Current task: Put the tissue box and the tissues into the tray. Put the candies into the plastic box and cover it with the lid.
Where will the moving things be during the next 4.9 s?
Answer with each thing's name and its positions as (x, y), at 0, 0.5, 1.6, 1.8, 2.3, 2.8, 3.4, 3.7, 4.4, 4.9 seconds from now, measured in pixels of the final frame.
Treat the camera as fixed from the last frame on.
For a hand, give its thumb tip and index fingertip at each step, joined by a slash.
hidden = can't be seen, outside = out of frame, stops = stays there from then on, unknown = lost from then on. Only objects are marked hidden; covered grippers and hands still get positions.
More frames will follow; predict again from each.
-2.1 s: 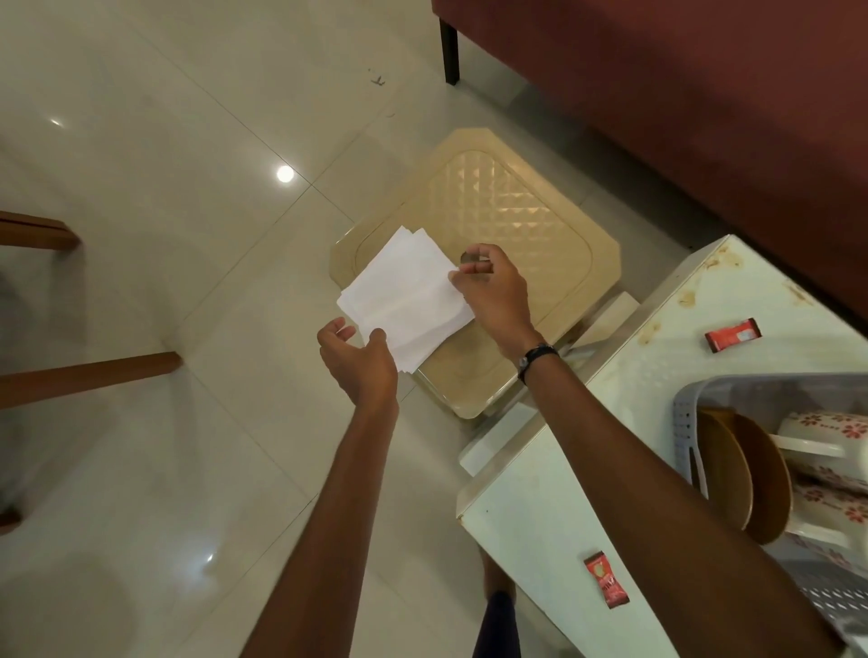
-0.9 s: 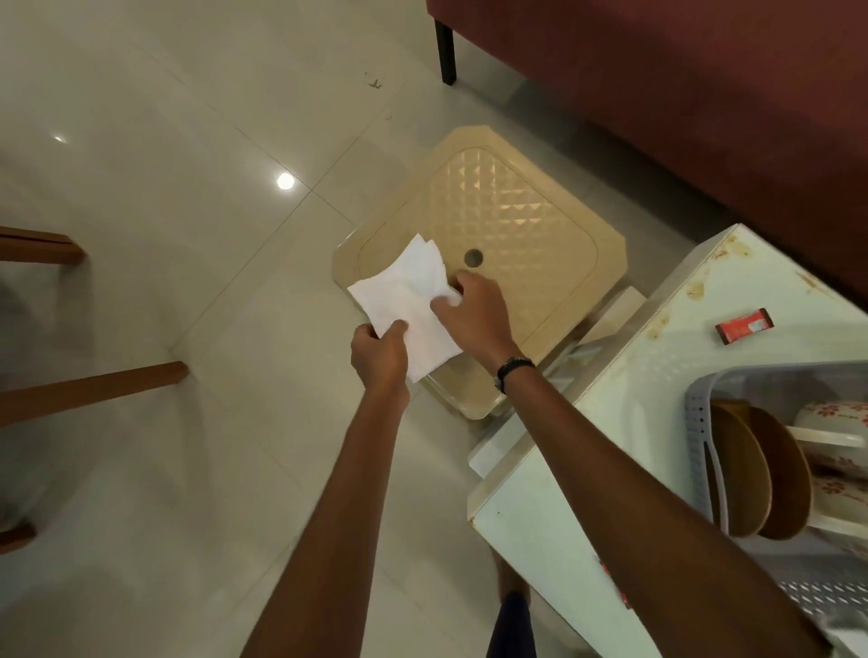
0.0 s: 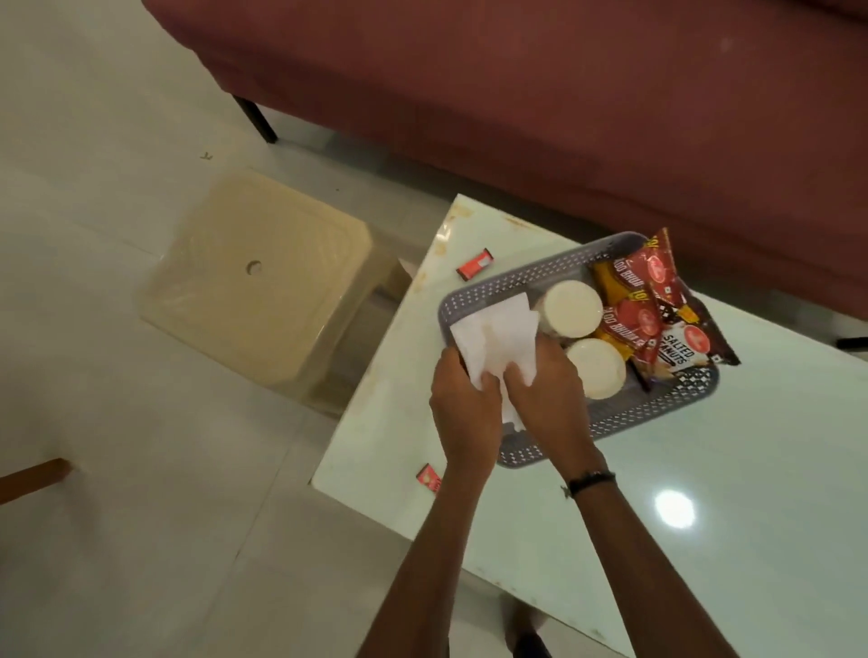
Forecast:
white paper tissues: (496, 342) (489, 340) (491, 353) (644, 430) stops
gray perforated plastic tray: (580, 353) (580, 353) (580, 353) (580, 353) (564, 355) (677, 387) (766, 526) (717, 501) (697, 469) (713, 474)
left hand: (496, 364)/(472, 349) (490, 359)/(484, 351) (486, 350)/(481, 347) (471, 352)/(459, 344) (472, 362)/(479, 367) (564, 357)/(573, 368) (682, 436)/(664, 443) (664, 417)/(628, 426) (604, 416)/(599, 400) (610, 420)/(600, 393)
right hand: (513, 363)/(521, 340) (498, 362)/(507, 337) (519, 346)/(521, 337) (646, 291)/(639, 284) (689, 295)/(680, 312) outside outside outside outside/(851, 517) outside/(864, 531)

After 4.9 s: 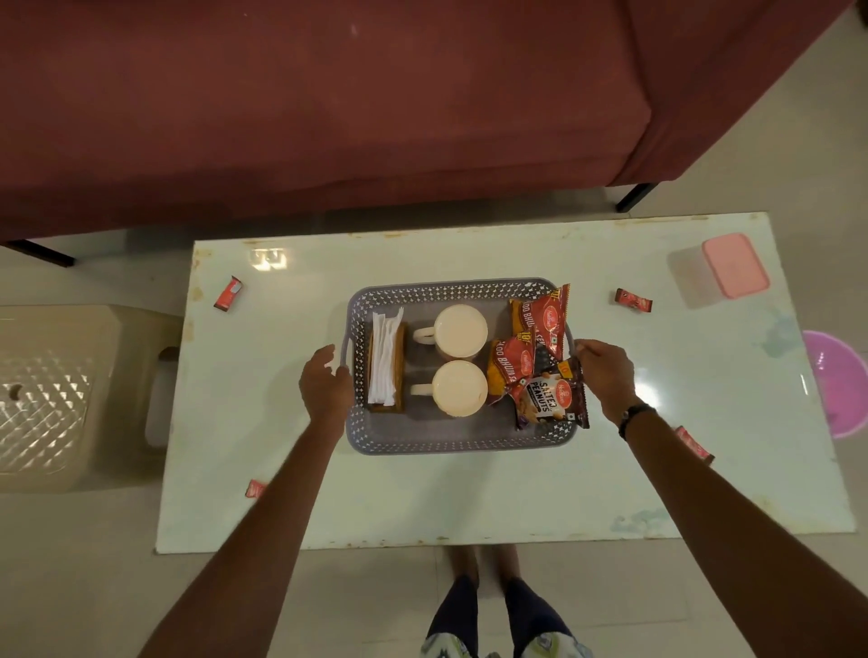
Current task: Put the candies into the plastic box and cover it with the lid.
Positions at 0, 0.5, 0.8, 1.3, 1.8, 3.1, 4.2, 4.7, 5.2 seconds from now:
pink plastic lid: (735, 265) (735, 265) (735, 265) (730, 261) (730, 363) (693, 357) (681, 364) stops
clear plastic box: (703, 275) (703, 275) (703, 275) (707, 274) (699, 368) (621, 364) stops
red wrapped candy: (632, 300) (632, 300) (632, 300) (632, 300) (632, 300) (632, 300) (632, 300) (640, 294) (638, 325)
red wrapped candy: (693, 445) (693, 445) (693, 445) (693, 445) (693, 445) (693, 445) (633, 375) stops
left hand: (343, 367)/(336, 349) (559, 356)/(563, 335) (685, 346)/(686, 324) (709, 330)/(702, 314) (694, 334)/(705, 347) (622, 367)/(599, 355) (658, 374)/(655, 378) (633, 377)/(635, 369) (591, 378)/(599, 371)
right hand: (584, 347)/(568, 352) (676, 355)/(660, 339) (756, 327)/(744, 310) (713, 283)/(732, 251) (727, 384)/(735, 343) (707, 366)/(707, 363) (682, 364)/(675, 355) (648, 301)/(652, 301) (621, 336)/(615, 338)

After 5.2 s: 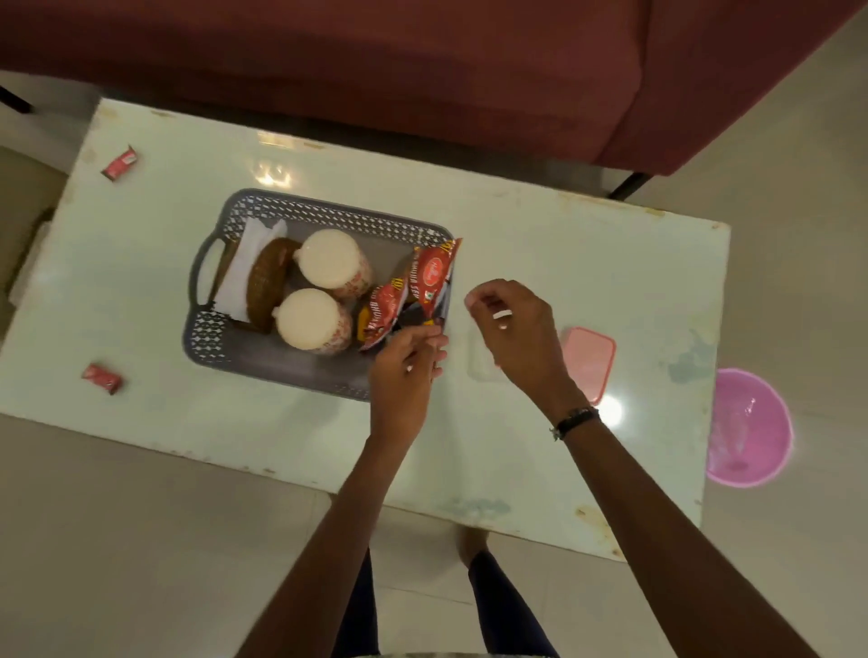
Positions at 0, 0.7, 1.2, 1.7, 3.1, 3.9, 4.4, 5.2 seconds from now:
pink plastic lid: (587, 364) (587, 364) (587, 364) (587, 364) (587, 364) (569, 359) (541, 342) (537, 353)
clear plastic box: (488, 350) (488, 350) (488, 350) (488, 350) (488, 350) (488, 350) (508, 339) (526, 350)
red wrapped candy: (119, 163) (119, 163) (119, 163) (140, 204) (571, 369) (511, 334) (511, 334) hidden
red wrapped candy: (102, 377) (102, 376) (127, 297) (125, 285) (526, 344) (526, 344) hidden hidden
red wrapped candy: (543, 309) (524, 354) (524, 354) (524, 354) (524, 354) (524, 354) hidden hidden
left hand: (431, 338)/(441, 332) (105, 376)/(89, 386) (118, 298)/(112, 301) (121, 282)/(96, 287) (511, 352)/(498, 342) (493, 351)/(485, 329) (501, 346)/(494, 322) (519, 351)/(512, 330)
right hand: (475, 300)/(471, 302) (95, 307)/(98, 314) (118, 231)/(104, 211) (145, 205)/(134, 200) (575, 374)/(566, 377) (557, 359)/(598, 354) (525, 337)/(555, 322) (554, 350)/(576, 329)

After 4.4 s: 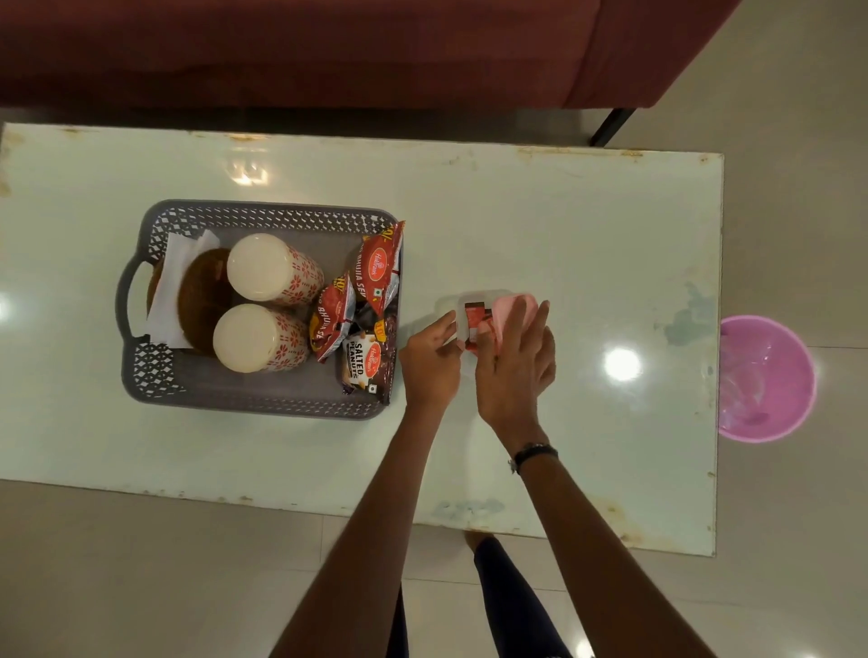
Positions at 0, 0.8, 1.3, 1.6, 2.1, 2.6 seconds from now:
pink plastic lid: (514, 323) (513, 336) (520, 342) (530, 341) (517, 338) (445, 323)
clear plastic box: (476, 326) (498, 335) (511, 340) (520, 340) (508, 339) (440, 329)
left hand: (465, 336)/(456, 310) (487, 339)/(478, 315) (498, 339)/(491, 335) (513, 368)/(503, 368) (496, 366)/(493, 367) (466, 390)/(448, 347)
right hand: (488, 325)/(524, 300) (524, 334)/(548, 306) (548, 344)/(549, 336) (559, 344)/(560, 339) (543, 300)/(542, 294) (467, 324)/(471, 301)

